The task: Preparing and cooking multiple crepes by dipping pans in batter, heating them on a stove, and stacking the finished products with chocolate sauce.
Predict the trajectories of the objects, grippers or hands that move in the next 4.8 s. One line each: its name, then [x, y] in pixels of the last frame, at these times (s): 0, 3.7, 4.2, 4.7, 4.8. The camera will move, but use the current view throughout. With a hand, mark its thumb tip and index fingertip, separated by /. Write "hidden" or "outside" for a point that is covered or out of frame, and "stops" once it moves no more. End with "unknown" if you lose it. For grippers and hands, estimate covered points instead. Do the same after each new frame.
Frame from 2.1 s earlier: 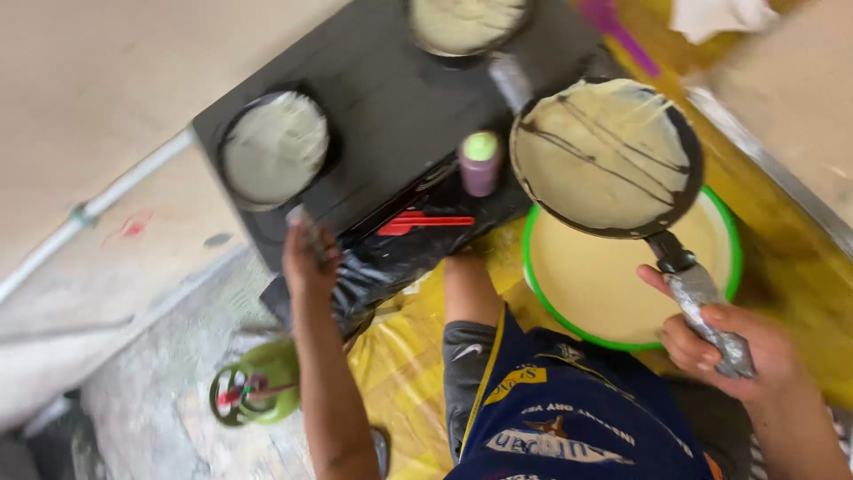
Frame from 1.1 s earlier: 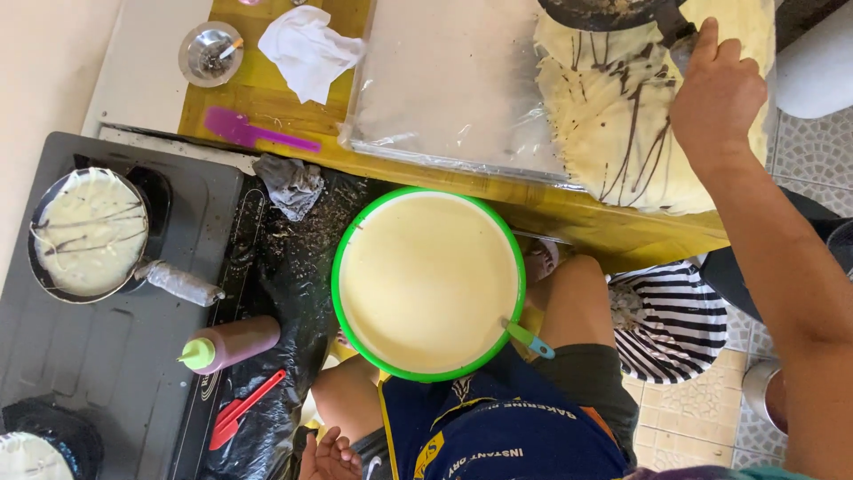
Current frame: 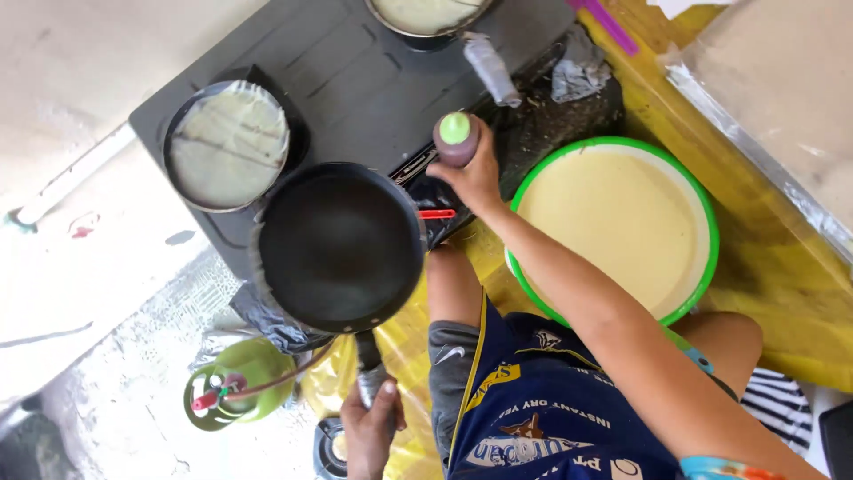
black frying pan with taped handle: [340, 248] hidden hidden [497, 127] [510, 132]
right hand: [428, 169]/[473, 118] outside outside outside outside

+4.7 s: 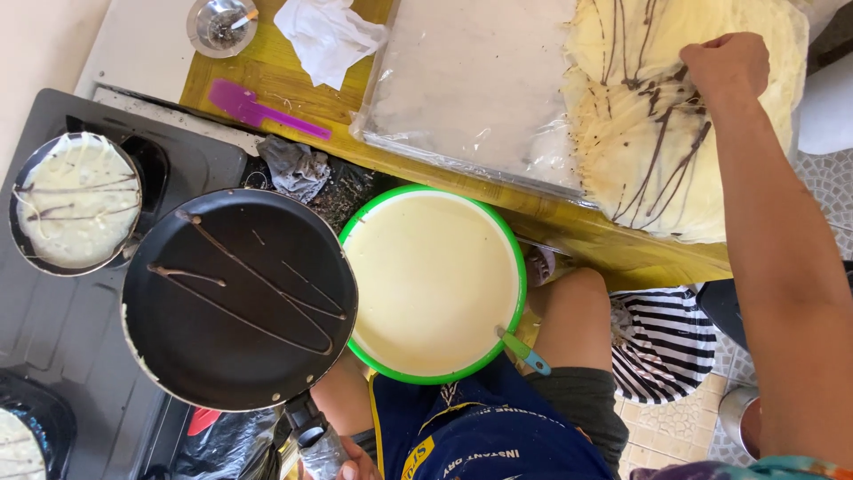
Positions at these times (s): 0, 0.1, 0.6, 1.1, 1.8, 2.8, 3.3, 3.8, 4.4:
black frying pan with taped handle: [240, 299] [245, 307] [336, 326] [354, 324] [379, 315] [347, 282] [423, 339] [449, 313] [430, 313]
ladle with green handle: [517, 347] [517, 347] [514, 330] [518, 270] [451, 296] [417, 345] [471, 294] [508, 296] [540, 270]
left hand: [333, 462]/[356, 449] [342, 469]/[358, 451] [376, 424]/[380, 455] [370, 404]/[356, 439] [366, 371]/[374, 392] [391, 383]/[402, 393] [411, 395]/[404, 410] [436, 418]/[430, 426] [413, 418]/[410, 426]
right hand: [693, 65]/[703, 68] [692, 67]/[700, 69] [514, 347]/[523, 330] [573, 290]/[568, 288] [548, 323]/[525, 304] [532, 386]/[503, 370] [550, 332]/[541, 300] [623, 357]/[596, 331] [622, 336]/[632, 312]

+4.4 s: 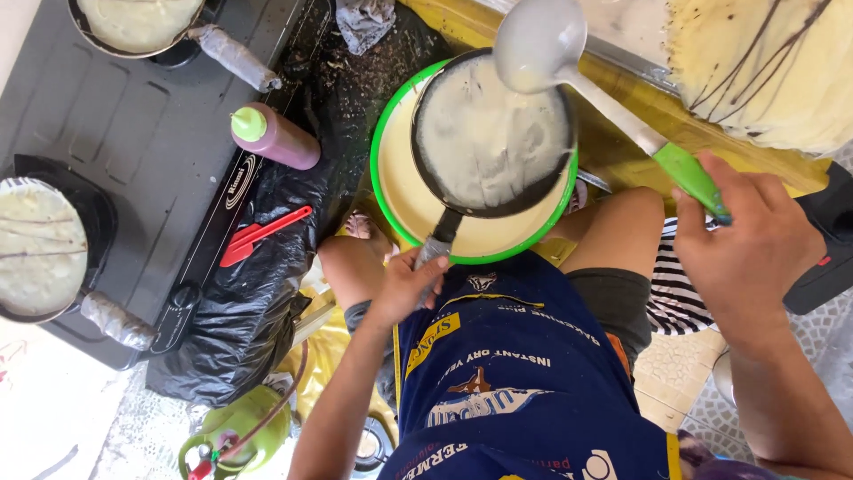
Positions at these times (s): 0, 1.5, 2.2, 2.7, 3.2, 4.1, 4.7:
black frying pan with taped handle: [493, 133] [447, 141] outside outside outside stops
black frying pan with taped handle: [137, 17] [137, 17] outside [531, 2] outside outside [166, 219]
ladle with green handle: [613, 109] [564, 230] stops
left hand: [446, 260]/[439, 272] [420, 243]/[403, 254] [335, 114]/[349, 134] [234, 23]/[263, 37] [308, 110]/[370, 86] [459, 190]/[481, 197] [337, 317]/[333, 314]
right hand: [685, 186]/[705, 157] [518, 152]/[523, 144] outside [627, 126]/[588, 130] [761, 101]/[751, 83] outside [355, 203]/[362, 195]

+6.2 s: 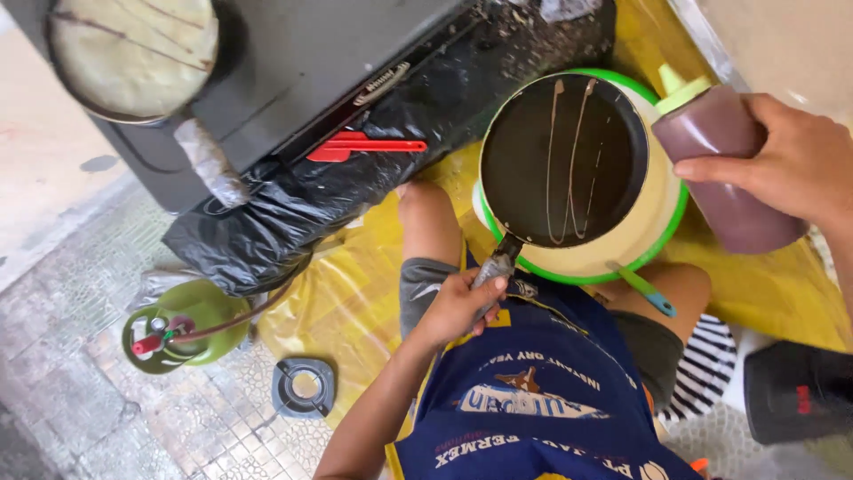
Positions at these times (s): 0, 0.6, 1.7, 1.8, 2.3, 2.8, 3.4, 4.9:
black frying pan with taped handle: [564, 160] [382, 124] [572, 140] [580, 142] [583, 121] [597, 120] [661, 192] [635, 172]
chocolate sauce squeeze bottle with green cap: [722, 163] hidden [448, 60] stops
ladle with green handle: [637, 283] hidden [713, 224] [701, 222] [710, 169] [731, 177] [718, 195] [649, 270]
left hand: [502, 277]/[494, 295] [420, 311]/[412, 317] [500, 224]/[466, 225] [507, 217]/[473, 220] [530, 193]/[516, 220] [546, 245]/[542, 259] [599, 230]/[572, 255] [538, 223]/[508, 245]
right hand: [672, 168]/[724, 116] [462, 97]/[493, 56] [789, 282]/[782, 248] [769, 280]/[772, 248] [770, 249]/[773, 216] [795, 266]/[806, 232] [758, 284]/[775, 247] [656, 288]/[680, 309]

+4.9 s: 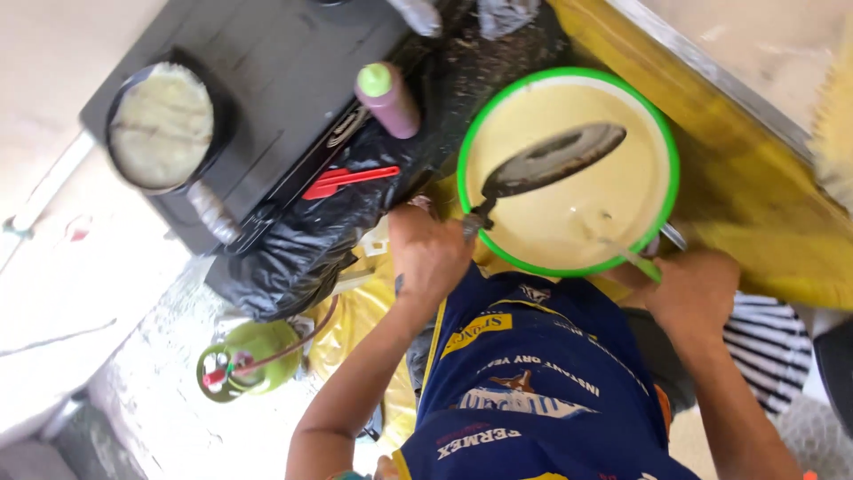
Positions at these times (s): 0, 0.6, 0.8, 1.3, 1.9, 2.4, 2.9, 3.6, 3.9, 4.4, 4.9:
black frying pan with taped handle: [161, 127] [161, 127] [161, 127] [169, 127] [188, 22] [577, 74] outside outside [344, 110] [329, 192] [502, 192]
black frying pan with taped handle: [554, 159] [539, 155] [529, 149] [503, 163] [179, 108] [169, 126] [171, 136] stops
chocolate sauce squeeze bottle with green cap: [388, 99] [388, 99] [388, 99] [388, 99] [388, 99] [388, 99] [388, 99] [388, 99] [393, 94] [402, 85] [531, 160]
ladle with green handle: [626, 253] [609, 265] [618, 274] stops
left hand: [473, 221]/[449, 245] [474, 235]/[450, 242] [465, 228]/[448, 236] [344, 224]/[349, 210] [226, 198]/[255, 213] [169, 221]/[220, 209] [365, 264]/[391, 281] [536, 233]/[540, 219] [473, 256]/[466, 239] [368, 303]/[370, 315] [475, 292]/[465, 304]
right hand: [638, 271]/[668, 290] [610, 279]/[625, 262] [564, 263]/[579, 234] [195, 198]/[225, 213] [276, 152]/[254, 167] [653, 233]/[604, 218] outside [826, 91]/[788, 123] [473, 218]/[446, 254] [379, 103]/[412, 58] [532, 200]/[547, 142]

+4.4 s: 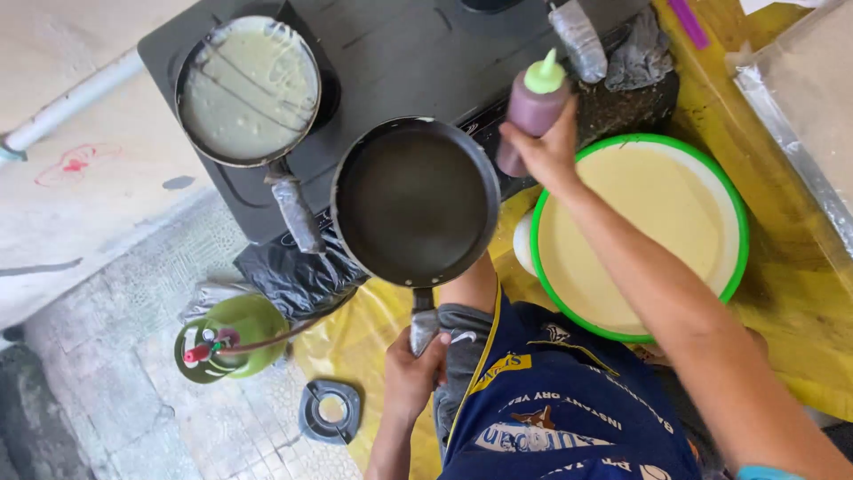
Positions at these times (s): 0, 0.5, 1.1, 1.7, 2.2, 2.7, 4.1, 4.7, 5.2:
black frying pan with taped handle: [416, 201] [599, 250] [591, 218] [437, 179] [608, 233] [629, 209] [720, 213] [738, 280] [741, 257]
chocolate sauce squeeze bottle with green cap: [533, 115] [656, 232] [740, 222] [585, 167] [492, 133] stops
ladle with green handle: [672, 348] [672, 348] [672, 348] [690, 330] [705, 314] [797, 308] [798, 294] [830, 300] outside
left hand: [444, 334]/[440, 346] [551, 345]/[532, 352] [543, 331]/[522, 347] [469, 345]/[455, 348] [550, 316]/[523, 329] [554, 272]/[521, 267] [635, 286]/[623, 309] [641, 339]/[612, 345] [637, 340]/[612, 344]
right hand: [503, 125]/[553, 89] [649, 273]/[677, 219] [694, 235]/[738, 170] [535, 209]/[542, 174] [714, 329]/[713, 330] outside/[848, 330] [819, 384]/[840, 346] [833, 391]/[846, 350] outside

